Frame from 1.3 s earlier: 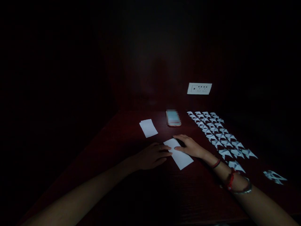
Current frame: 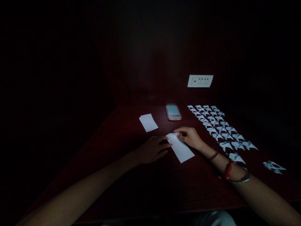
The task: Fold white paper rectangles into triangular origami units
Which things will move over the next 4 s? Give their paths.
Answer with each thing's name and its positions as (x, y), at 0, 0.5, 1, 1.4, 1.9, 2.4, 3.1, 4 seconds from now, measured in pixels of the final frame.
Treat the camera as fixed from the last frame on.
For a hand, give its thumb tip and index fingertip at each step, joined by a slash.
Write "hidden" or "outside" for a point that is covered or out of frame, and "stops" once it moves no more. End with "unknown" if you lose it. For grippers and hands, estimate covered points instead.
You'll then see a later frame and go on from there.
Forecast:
left hand: (167, 152)/(173, 146) (167, 151)/(172, 144) (166, 150)/(169, 142) (165, 150)/(169, 142) (165, 149)/(170, 139) (165, 149)/(170, 141) stops
right hand: (179, 135)/(173, 132) (176, 140)/(173, 141) (179, 143)/(173, 142) (180, 145)/(175, 146) (180, 146)/(174, 147) (180, 146)/(174, 149) (181, 145)/(174, 149) (175, 141)/(167, 139)

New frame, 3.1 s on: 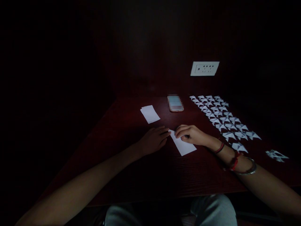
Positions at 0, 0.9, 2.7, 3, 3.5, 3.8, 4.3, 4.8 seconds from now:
white paper sheet: (182, 144) (183, 144) (183, 139) (181, 135) (176, 135) (179, 136) (177, 138) (175, 138)
left hand: (167, 140)/(172, 134) (167, 139)/(173, 134) (166, 139)/(171, 133) (171, 146)/(172, 141) (172, 152)/(178, 145) (171, 147)/(179, 145) (170, 147)/(175, 143) (168, 144)/(174, 139)
right hand: (183, 136)/(176, 140) (177, 132)/(169, 131) (193, 131)/(187, 131) (183, 131)/(184, 123) (183, 132)/(182, 125) (184, 132)/(183, 126) (185, 131)/(180, 132) (185, 137)/(177, 137)

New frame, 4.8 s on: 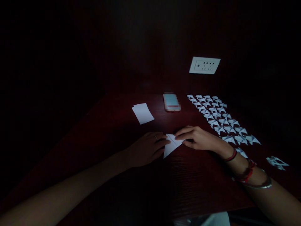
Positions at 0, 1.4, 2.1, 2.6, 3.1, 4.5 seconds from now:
left hand: (164, 151)/(171, 144) (164, 148)/(170, 143) (164, 146)/(171, 141) (164, 147)/(170, 142) (164, 147)/(170, 142) (166, 145)/(173, 136)
right hand: (184, 142)/(174, 142) (189, 139)/(180, 139) (187, 140)/(178, 140) (187, 139)/(176, 141) (188, 139)/(177, 142) (201, 141)/(191, 144)

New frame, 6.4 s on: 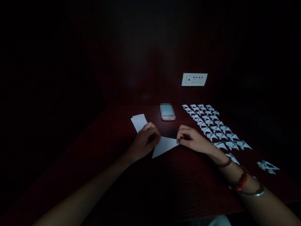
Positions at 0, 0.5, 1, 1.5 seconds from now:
white paper sheet: (164, 145) (164, 147) (170, 149) (172, 146)
left hand: (160, 136)/(161, 140) (157, 137)/(158, 141) (160, 145)/(164, 143) (158, 153)/(166, 147)
right hand: (180, 141)/(180, 143) (177, 140)/(174, 139) (176, 139)/(174, 135) (171, 139)/(167, 139)

